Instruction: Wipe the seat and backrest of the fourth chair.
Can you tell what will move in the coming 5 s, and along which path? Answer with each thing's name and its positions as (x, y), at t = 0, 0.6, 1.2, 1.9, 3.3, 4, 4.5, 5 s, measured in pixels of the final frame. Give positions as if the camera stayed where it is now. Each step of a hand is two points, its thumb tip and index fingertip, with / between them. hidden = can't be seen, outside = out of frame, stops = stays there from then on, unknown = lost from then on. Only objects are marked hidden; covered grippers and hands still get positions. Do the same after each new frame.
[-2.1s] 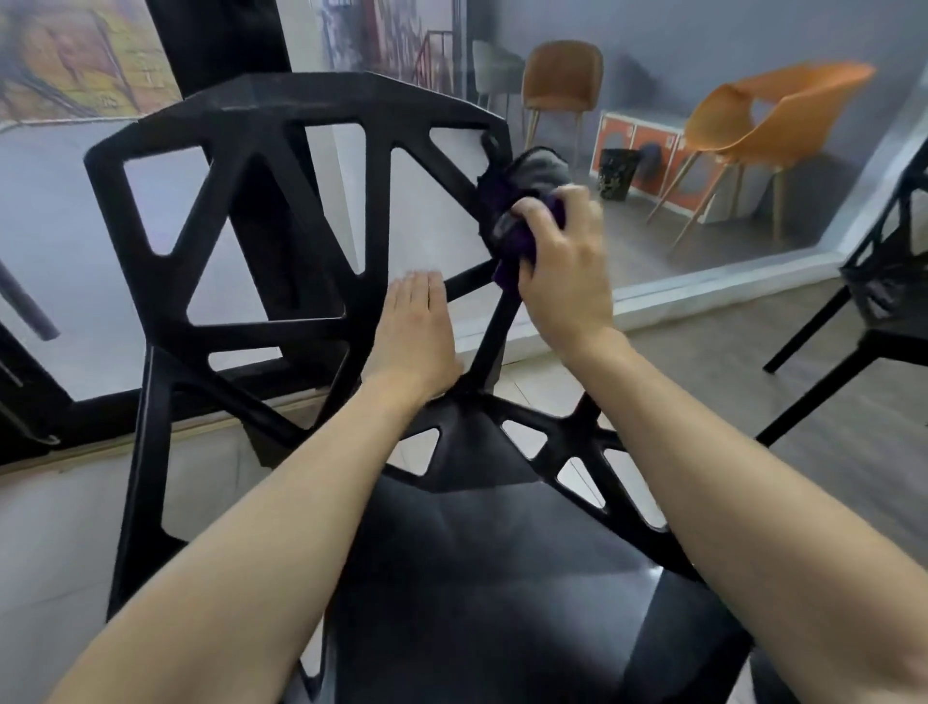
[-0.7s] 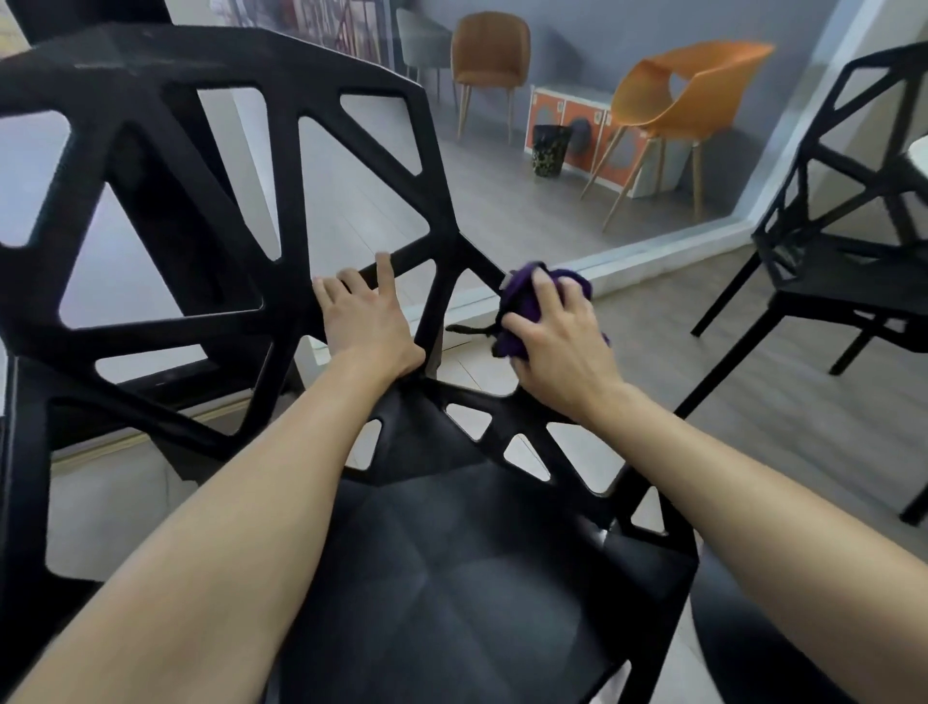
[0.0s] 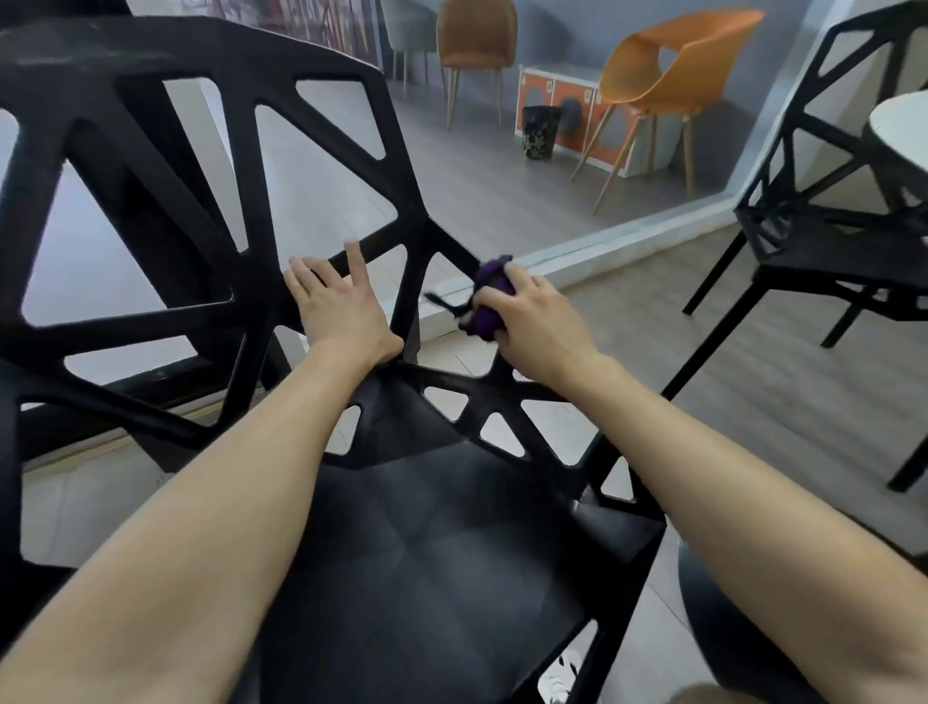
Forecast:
purple towel: (490, 295) (452, 334) (425, 365) (449, 392) (586, 406) (612, 404) (499, 636) outside
left hand: (392, 339)/(345, 241) (365, 403)/(360, 365) (346, 417)/(333, 401) (348, 427)/(326, 380) (429, 450)/(456, 398) (440, 458)/(458, 400) (349, 546)/(374, 468) outside/(90, 653)
right hand: (505, 331)/(487, 313) (465, 398)/(434, 391) (397, 414)/(389, 397) (472, 424)/(458, 399) (613, 427)/(585, 389) (615, 450)/(597, 409) (501, 690)/(468, 575) outside

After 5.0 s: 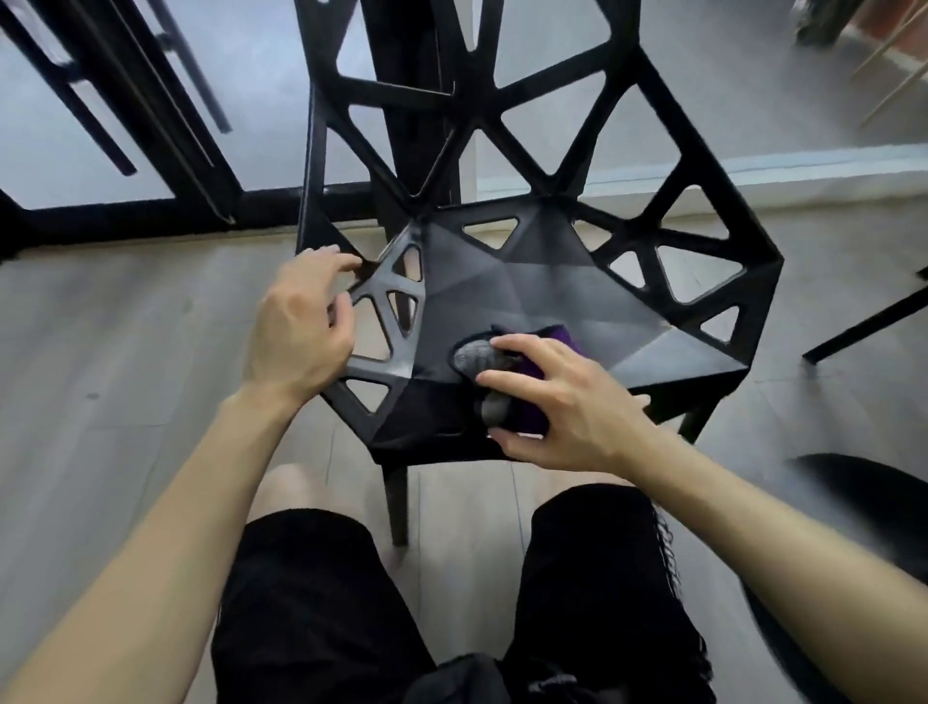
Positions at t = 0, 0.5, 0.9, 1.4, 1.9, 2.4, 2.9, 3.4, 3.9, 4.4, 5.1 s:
purple towel: (510, 380) (462, 250) (443, 237) (396, 123) outside outside outside outside outside (474, 9) (512, 54)
left hand: (335, 299)/(354, 264) (420, 263)/(410, 259) (413, 206)/(421, 183) (313, 63)/(311, 36) outside outside outside outside outside outside outside/(315, 5)
right hand: (495, 430)/(484, 380) (492, 190)/(459, 204) (492, 196)/(512, 230) (391, 64)/(395, 89) outside outside outside outside outside (446, 48)/outside (486, 99)/(496, 43)

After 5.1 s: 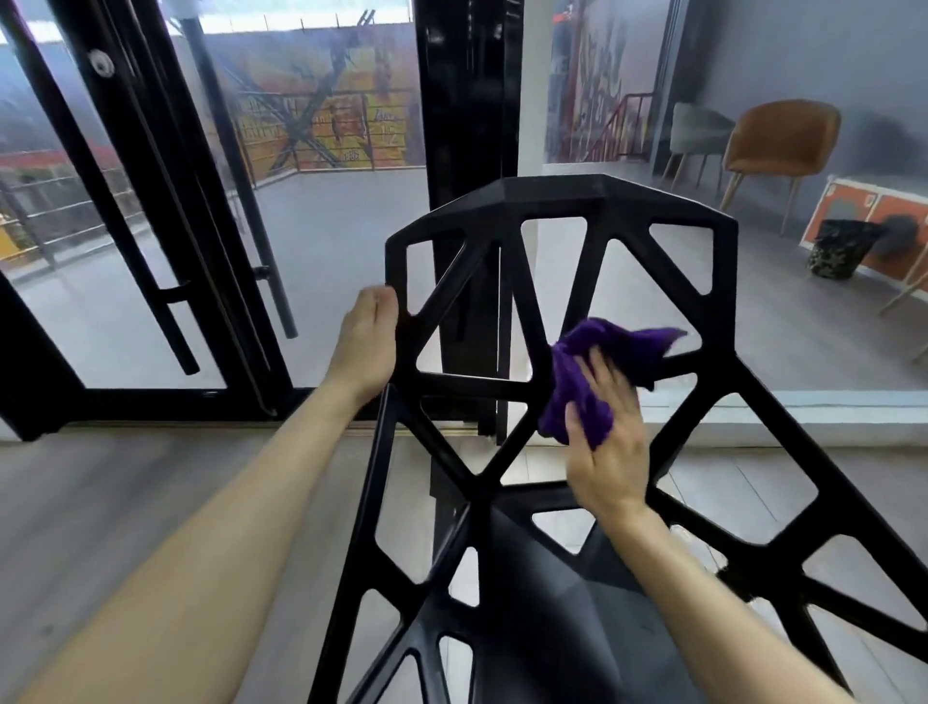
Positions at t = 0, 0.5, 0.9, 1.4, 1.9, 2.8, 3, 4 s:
purple towel: (602, 366) (484, 385) (443, 375) (398, 324) (438, 321) (587, 476) (669, 262) (701, 246)
left hand: (382, 290)/(400, 304) (380, 410)/(389, 374) (381, 411)/(397, 386) (381, 407)/(397, 382) (380, 411)/(388, 380) (442, 368)/(453, 314) (485, 266)/(497, 195) (549, 256)/(555, 175)
right hand: (571, 402)/(584, 354) (454, 425)/(457, 373) (395, 421)/(394, 363) (380, 388)/(361, 345) (413, 377)/(407, 331) (618, 422)/(590, 437) (661, 232)/(644, 233) (650, 303)/(657, 244)

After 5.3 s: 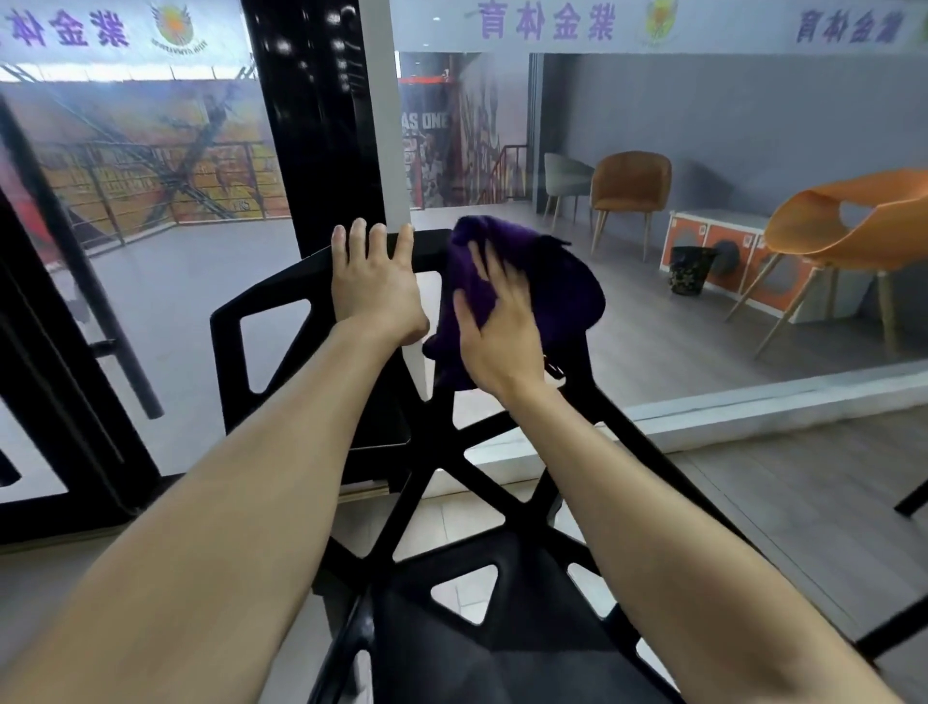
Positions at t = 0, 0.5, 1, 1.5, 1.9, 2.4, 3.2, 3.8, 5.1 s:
purple towel: (522, 293) (565, 449) (478, 482) (438, 372) (442, 460) (470, 452) (482, 554) (482, 598) outside
black lattice chair: (464, 554) (464, 554) (464, 554) (464, 554) (464, 554) (464, 554) (464, 554) (464, 554) (456, 622)
left hand: (408, 317)/(400, 223) (418, 341)/(407, 253) (399, 461)/(424, 408) (266, 549)/(298, 481) (274, 552)/(303, 485) (300, 577)/(335, 517) (340, 633)/(366, 586) (380, 701)/(383, 631) outside
right hand: (464, 292)/(482, 242) (535, 455)/(563, 406) (457, 489)/(457, 480) (390, 414)/(397, 362) (404, 478)/(412, 454) (459, 442)/(455, 432) (467, 636)/(441, 579) (472, 646)/(473, 577) outside

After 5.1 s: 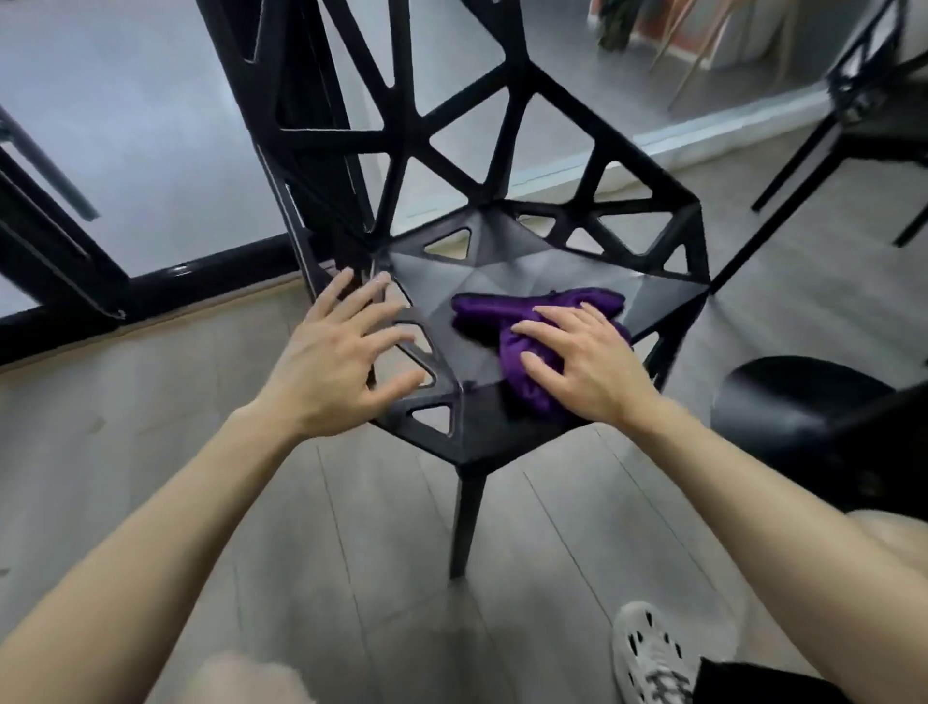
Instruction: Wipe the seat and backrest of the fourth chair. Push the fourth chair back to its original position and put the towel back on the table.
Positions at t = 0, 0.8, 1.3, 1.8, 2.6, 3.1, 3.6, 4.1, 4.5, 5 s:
purple towel: (539, 334) (604, 356) (643, 322) (552, 289) (651, 346) outside (813, 79) outside outside (207, 35)
black lattice chair: (450, 254) (460, 252) (462, 248) (468, 248) (479, 292) (500, 208) (487, 206) (486, 204) (495, 216) (496, 259)
left hand: (423, 369)/(411, 340) (413, 370)/(372, 383) (414, 371)/(365, 387) (506, 392)/(450, 407) (593, 485)/(502, 464) (541, 187)/(509, 207) outside/(414, 1) outside outside outside/(441, 9)
right hand: (525, 357)/(519, 331) (562, 364)/(574, 327) (613, 321)/(621, 300) (518, 310)/(521, 291) (604, 336)/(631, 341) outside/(853, 156) (708, 24)/(797, 81) outside outside (244, 38)/(250, 27)

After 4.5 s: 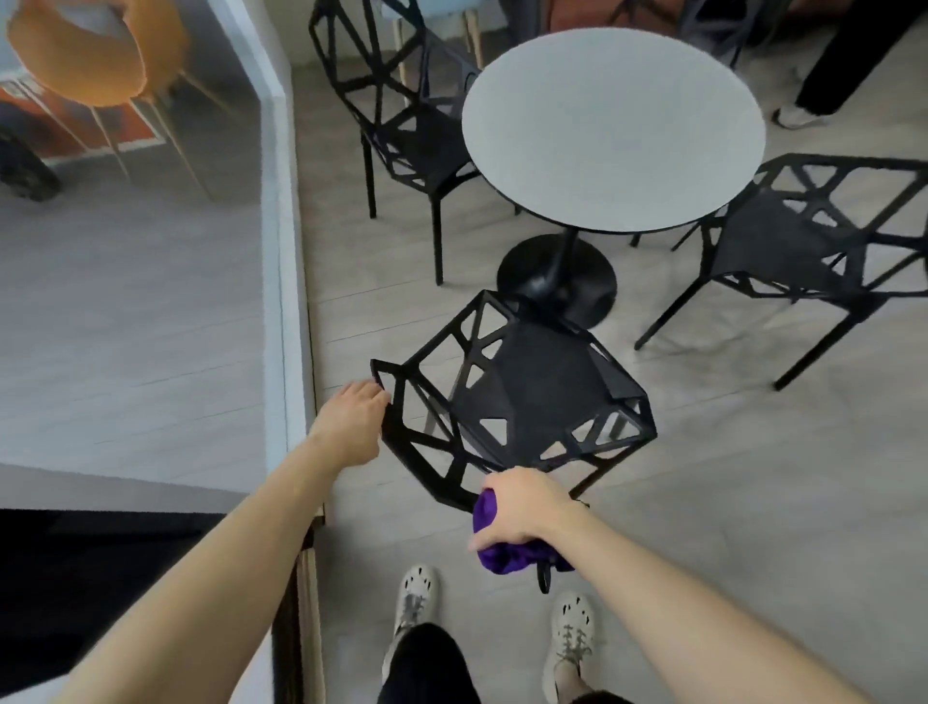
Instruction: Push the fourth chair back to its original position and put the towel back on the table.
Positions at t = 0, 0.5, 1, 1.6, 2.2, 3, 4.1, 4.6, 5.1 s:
purple towel: (510, 540) (533, 533) (638, 485) (815, 459) outside outside outside outside outside
black lattice chair: (500, 414) (506, 420) (529, 394) (541, 365) stops
left hand: (370, 436)/(387, 398) (404, 436)/(392, 404) (462, 442)/(439, 413) (785, 422)/(764, 431) outside outside outside outside outside
right hand: (469, 549)/(494, 504) (502, 523)/(506, 516) (609, 485)/(601, 474) (829, 402)/(829, 419) outside outside outside outside outside

